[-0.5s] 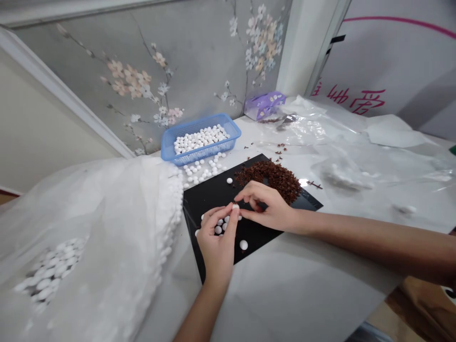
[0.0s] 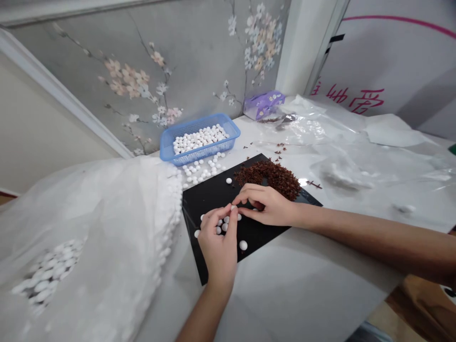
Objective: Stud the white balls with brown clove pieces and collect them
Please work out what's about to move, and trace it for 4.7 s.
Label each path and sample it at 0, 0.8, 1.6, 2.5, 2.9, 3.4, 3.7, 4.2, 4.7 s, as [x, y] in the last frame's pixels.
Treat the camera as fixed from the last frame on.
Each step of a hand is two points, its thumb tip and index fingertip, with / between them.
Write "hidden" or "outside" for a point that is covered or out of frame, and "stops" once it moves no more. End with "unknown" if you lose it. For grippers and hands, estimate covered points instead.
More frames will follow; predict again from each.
white ball: [229, 181] [229, 181] [228, 182] [238, 207] stops
right hand: [241, 212]/[234, 207] [235, 189]/[231, 187] [230, 184]/[229, 186] [242, 198]/[241, 196] [244, 199]/[241, 202] [244, 201]/[243, 205] [243, 203]/[242, 206] [243, 213]/[238, 206] [242, 211]/[240, 207]

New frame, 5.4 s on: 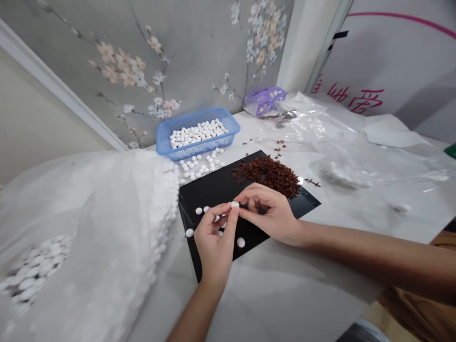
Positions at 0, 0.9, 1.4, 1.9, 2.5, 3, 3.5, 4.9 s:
white ball: [235, 205] [234, 204] [231, 203] [241, 215] hidden hidden hidden hidden
left hand: [236, 209]/[233, 208] [236, 208]/[232, 208] [233, 205]/[231, 207] [241, 217]/[242, 217] [232, 210]/[224, 196] [236, 208]/[232, 205] [237, 209]/[233, 205] [231, 208]/[229, 195]
right hand: [238, 207]/[237, 207] [239, 207]/[235, 205] [241, 205]/[233, 204] [223, 170]/[224, 164] [230, 202]/[230, 199] [243, 181]/[237, 176] [246, 176]/[245, 180] [242, 197]/[232, 184]

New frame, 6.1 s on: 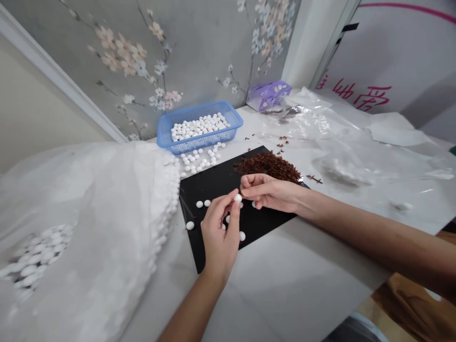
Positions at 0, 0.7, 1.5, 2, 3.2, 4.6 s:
white ball: [238, 198] [234, 196] [215, 193] [227, 197] stops
left hand: [237, 206]/[239, 192] [234, 202]/[232, 191] [215, 198]/[211, 189] [226, 201]/[226, 193] [225, 200]/[230, 192] [228, 199]/[232, 191]
right hand: [243, 194]/[248, 189] [240, 193]/[241, 188] [241, 187]/[232, 185] [237, 185]/[235, 188] [236, 200]/[237, 204] [235, 199]/[239, 197]

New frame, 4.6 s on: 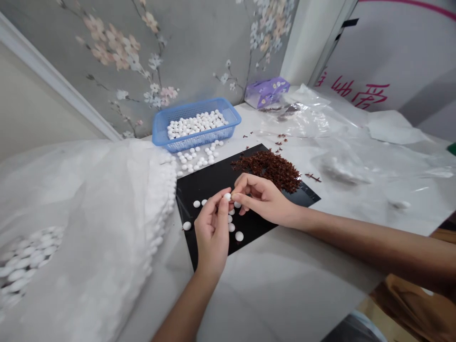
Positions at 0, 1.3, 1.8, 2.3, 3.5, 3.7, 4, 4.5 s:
white ball: [227, 197] [219, 201] [219, 201] [246, 218] [250, 213] [244, 209] [240, 205] [302, 246]
left hand: [226, 199]/[230, 190] [218, 201]/[222, 196] [219, 200]/[223, 194] [250, 220]/[250, 216] [249, 219]/[250, 210] [245, 216]/[247, 205] [242, 213]/[238, 197] [303, 245]/[303, 238]

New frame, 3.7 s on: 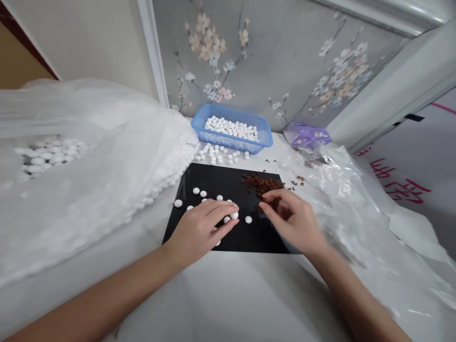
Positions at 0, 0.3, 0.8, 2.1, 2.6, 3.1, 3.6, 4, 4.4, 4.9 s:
white ball: [234, 215] [233, 209] [269, 276] [242, 226] [245, 226] [245, 227] [245, 229] [245, 230] [247, 228] [209, 185]
left hand: [232, 221]/[239, 213] [232, 216]/[235, 201] [271, 273]/[274, 270] [241, 222]/[247, 221] [244, 221]/[250, 222] [245, 223]/[250, 224] [243, 225]/[249, 225] [243, 225]/[247, 225] [244, 222]/[248, 223] [212, 185]/[209, 185]
right hand: [261, 207]/[261, 202] [265, 206]/[261, 206] [269, 201]/[265, 201] [255, 228]/[254, 227] [257, 232]/[268, 225] [256, 231]/[271, 227] [252, 232]/[273, 232] [250, 230]/[270, 232] [256, 223]/[267, 234] [268, 206]/[269, 204]

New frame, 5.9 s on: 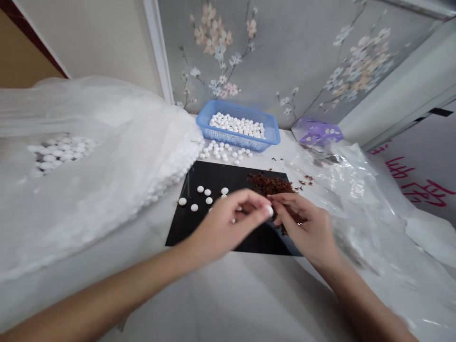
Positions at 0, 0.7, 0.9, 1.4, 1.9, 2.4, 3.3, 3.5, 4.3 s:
white ball: [269, 211] [264, 232] [263, 230] [262, 231] [261, 229] [261, 231] [263, 238] [267, 249] [210, 193]
brown clove piece: hidden [264, 214] [266, 218] [263, 224] hidden hidden hidden hidden hidden
left hand: [268, 209]/[270, 209] [269, 233]/[267, 231] [268, 231]/[267, 232] [265, 228]/[266, 232] [264, 229]/[263, 233] [261, 229]/[262, 231] [265, 237]/[267, 238] [271, 248]/[273, 249] [209, 157]/[204, 158]
right hand: [274, 204]/[271, 200] [271, 217]/[267, 219] [272, 220]/[267, 222] [270, 230]/[265, 225] [267, 235]/[263, 228] [266, 235]/[259, 228] [269, 207]/[258, 202] [268, 209]/[260, 207] [272, 208]/[266, 208]

